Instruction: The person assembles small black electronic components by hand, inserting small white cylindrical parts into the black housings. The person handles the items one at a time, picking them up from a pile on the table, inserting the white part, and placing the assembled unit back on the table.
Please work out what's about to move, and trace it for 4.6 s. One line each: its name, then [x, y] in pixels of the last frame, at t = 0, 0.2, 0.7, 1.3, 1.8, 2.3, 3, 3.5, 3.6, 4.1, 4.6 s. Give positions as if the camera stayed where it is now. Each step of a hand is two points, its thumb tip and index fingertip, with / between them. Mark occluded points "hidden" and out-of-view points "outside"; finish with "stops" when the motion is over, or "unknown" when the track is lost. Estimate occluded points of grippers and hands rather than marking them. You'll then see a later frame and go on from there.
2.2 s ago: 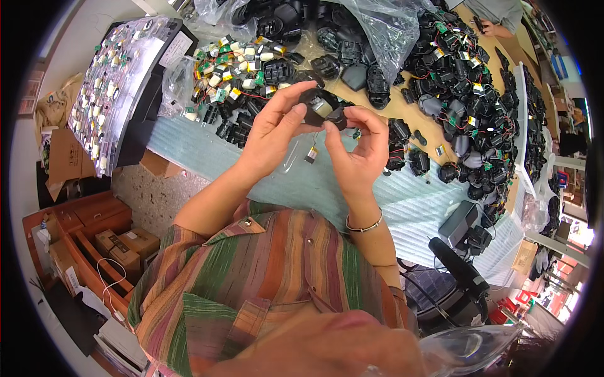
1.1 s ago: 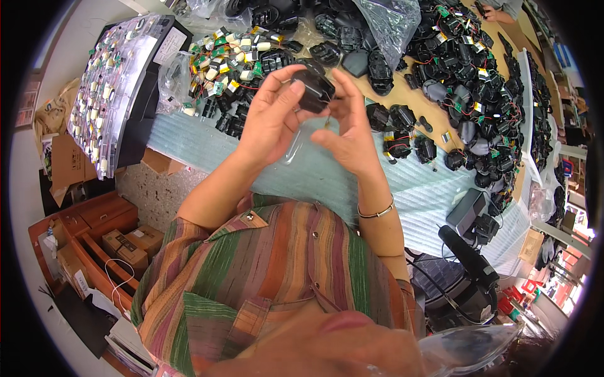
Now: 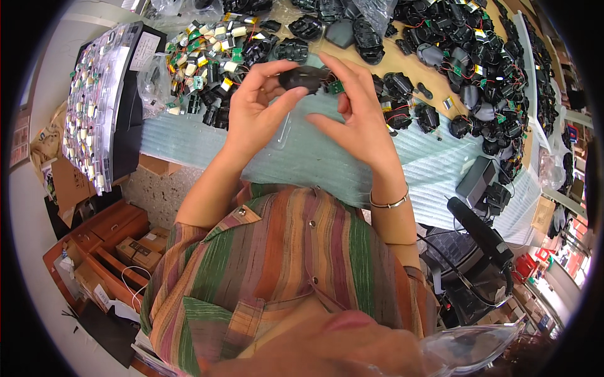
black plastic housing with wired circuit board: [302, 80] [324, 74] [354, 64] [358, 65] [337, 62] [327, 68] [338, 74] [329, 75] [325, 78] [333, 74] [335, 72]
left hand: [300, 94]/[294, 66] [305, 79]/[306, 50] [302, 89]/[304, 79] [288, 90]/[290, 85] [289, 86]/[290, 79] [293, 94]/[298, 78] [303, 96]/[306, 82] [300, 90]/[299, 78] [299, 94]/[302, 81] [300, 94]/[303, 79] [295, 95]/[298, 78]
right hand: [317, 112]/[323, 60] [321, 92]/[328, 49] [362, 62]/[353, 57] [360, 61]/[358, 56] [339, 59]/[335, 53] [336, 61]/[323, 64] [335, 77]/[329, 66] [326, 77]/[321, 66] [327, 76]/[319, 66] [342, 69]/[330, 66] [345, 68]/[334, 65]

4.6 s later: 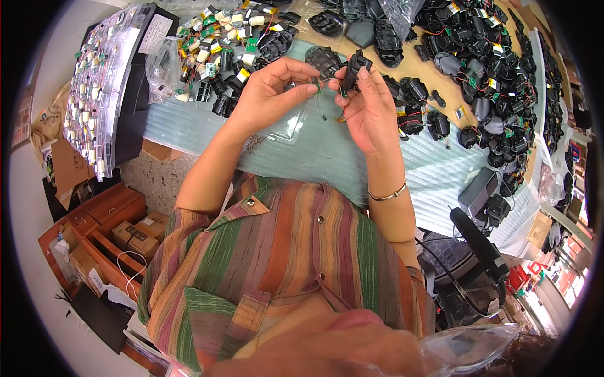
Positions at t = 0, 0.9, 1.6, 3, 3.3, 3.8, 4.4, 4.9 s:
black plastic housing with wired circuit board: [355, 72] [443, 115] [429, 150] stops
black plastic housing: [323, 61] [323, 61] [325, 61] [250, 75] [275, 71] [306, 77] [301, 74] [300, 68]
white cylindrical part with wired board and battery: hidden hidden hidden [360, 61] [380, 64] [312, 76] [310, 77] [306, 73]
left hand: [311, 90]/[315, 74] [316, 102]/[315, 74] [325, 74]/[326, 41] [263, 76]/[257, 50] [282, 71]/[281, 46] [297, 80]/[308, 49] [307, 85]/[305, 43] [302, 80]/[298, 44]
right hand: [365, 68]/[354, 64] [430, 118]/[447, 93] [428, 160]/[447, 141] [351, 79]/[364, 48] [381, 82]/[389, 51] [317, 91]/[322, 75] [308, 92]/[335, 66] [312, 93]/[324, 74]

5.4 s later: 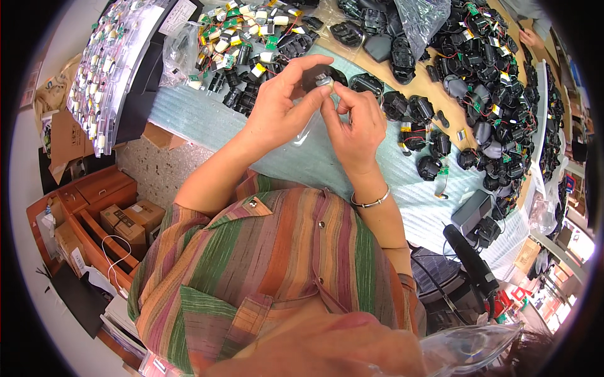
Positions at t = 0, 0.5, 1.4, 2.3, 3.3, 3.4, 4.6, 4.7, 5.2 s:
black plastic housing: [321, 79] [276, 36] [273, 51] [346, 76] [340, 80] [340, 81] [336, 87] [338, 86] [348, 87]
white cylindrical part with wired board and battery: [325, 82] [289, 36] [284, 51] [349, 80] hidden hidden hidden hidden hidden
small black plastic cover: hidden [312, 82] [328, 88] [322, 90] [343, 83] [344, 83] [337, 89] [339, 88] [344, 89]
left hand: [325, 90]/[328, 60] [281, 42]/[280, 16] [275, 56]/[277, 30] [341, 86]/[345, 50] [329, 88]/[336, 57] [330, 89]/[337, 56] [337, 98]/[338, 69] [338, 99]/[337, 69] [339, 104]/[340, 57]
right hand: [324, 99]/[336, 88] [306, 113]/[306, 102] [342, 95]/[331, 67] [359, 100]/[369, 84] [348, 97]/[359, 79] [345, 97]/[358, 79] [336, 103]/[360, 80] [338, 102]/[363, 73] [344, 106]/[362, 73]

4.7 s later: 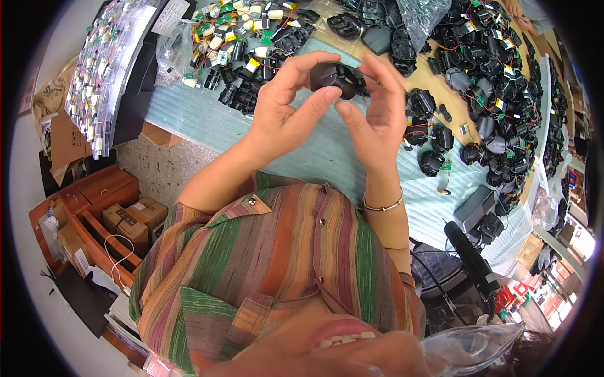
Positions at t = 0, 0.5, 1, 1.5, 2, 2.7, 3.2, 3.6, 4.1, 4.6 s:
black plastic housing: [334, 80] [344, 81] [376, 132] [381, 128] [374, 131] [374, 131] [374, 131] [374, 131] hidden hidden
black plastic housing: [344, 26] [344, 26] [344, 26] [344, 26] [345, 25] [280, 56] [210, 58] [197, 56] [215, 60] [237, 60]
white cylindrical part with wired board and battery: hidden hidden hidden hidden hidden hidden hidden [260, 53] [254, 55] [300, 84]
left hand: [335, 94]/[334, 63] [336, 99]/[336, 50] [309, 88]/[316, 60] [307, 84]/[313, 73] [279, 71]/[277, 56] [292, 87]/[270, 30] [196, 63]/[209, 33] [187, 59]/[194, 34] [210, 65]/[214, 36] [240, 68]/[233, 48]
right hand: [335, 97]/[361, 66] [341, 100]/[360, 66] [378, 141]/[387, 120] [370, 122]/[377, 99] [349, 58]/[348, 38] [283, 79]/[287, 61] [269, 106]/[261, 84] [280, 100]/[273, 92] [297, 63]/[296, 59] [308, 89]/[305, 76]

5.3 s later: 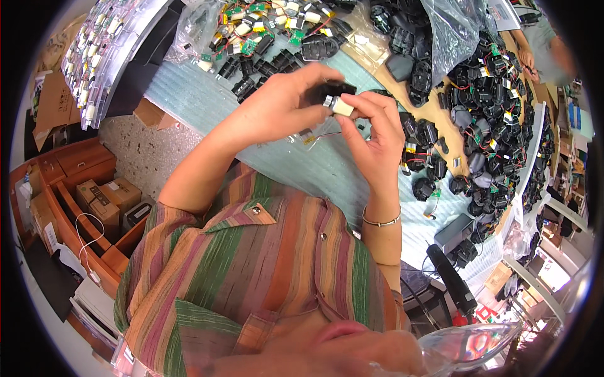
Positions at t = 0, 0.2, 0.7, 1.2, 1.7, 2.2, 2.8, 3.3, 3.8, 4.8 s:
black plastic housing: [329, 93] [331, 93] [341, 101] [332, 87] [336, 92] [346, 97] [341, 95] [283, 39] [272, 34] [345, 86]
white cylindrical part with wired board and battery: [340, 106] [348, 105] [349, 103] [337, 91] [343, 97] [351, 104] [345, 99] [288, 38] [273, 31] [347, 87]
small black plastic cover: [298, 98] [298, 98] [298, 98] [298, 98] [298, 98] [298, 98] [298, 98] [298, 98] [311, 101] [342, 107]
left hand: [323, 110]/[336, 79] [323, 102]/[338, 79] [326, 101]/[344, 80] [335, 90]/[335, 66] [328, 91]/[338, 66] [335, 87]/[351, 74] [339, 101]/[347, 77] [275, 31]/[278, 20] [259, 24]/[265, 13] [329, 81]/[342, 65]
right hand: [340, 120]/[347, 98] [345, 118]/[357, 100] [345, 116]/[359, 101] [339, 112]/[361, 94] [333, 108]/[350, 93] [337, 114]/[359, 102] [333, 111]/[355, 99] [340, 109]/[347, 100] [300, 104]/[296, 89] [342, 121]/[345, 98]

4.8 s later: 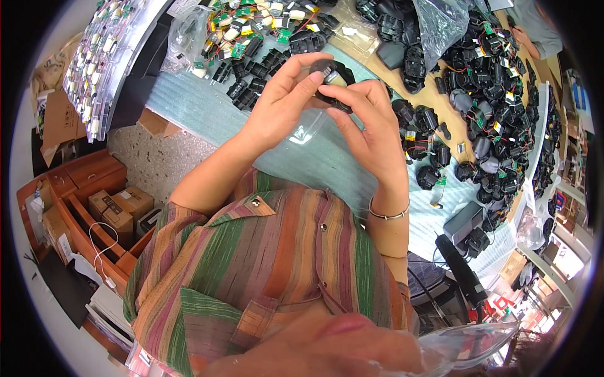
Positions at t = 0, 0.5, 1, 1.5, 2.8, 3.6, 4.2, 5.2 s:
black plastic housing: [331, 78] [335, 85] [336, 89] [350, 95] [369, 98] hidden hidden hidden
small black plastic cover: [332, 100] [338, 88] [337, 91] [349, 96] hidden hidden hidden hidden
black plastic housing: [307, 42] [307, 42] [307, 42] [307, 42] [320, 35] [291, 54] [284, 60] [320, 61]
white cylindrical part with wired board and battery: hidden hidden hidden hidden hidden hidden [291, 15] [385, 90]
left hand: [317, 75]/[329, 58] [320, 79]/[335, 65] [330, 101]/[336, 72] [334, 105]/[340, 65] [317, 44]/[319, 28] [286, 53]/[289, 38] [280, 61]/[300, 39] [311, 56]/[323, 35]
right hand: [335, 113]/[333, 90] [341, 101]/[350, 84] [331, 105]/[351, 76] [349, 112]/[369, 80] [358, 107]/[366, 86] [327, 43]/[325, 29] [332, 18]/[327, 8] [371, 95]/[384, 72]

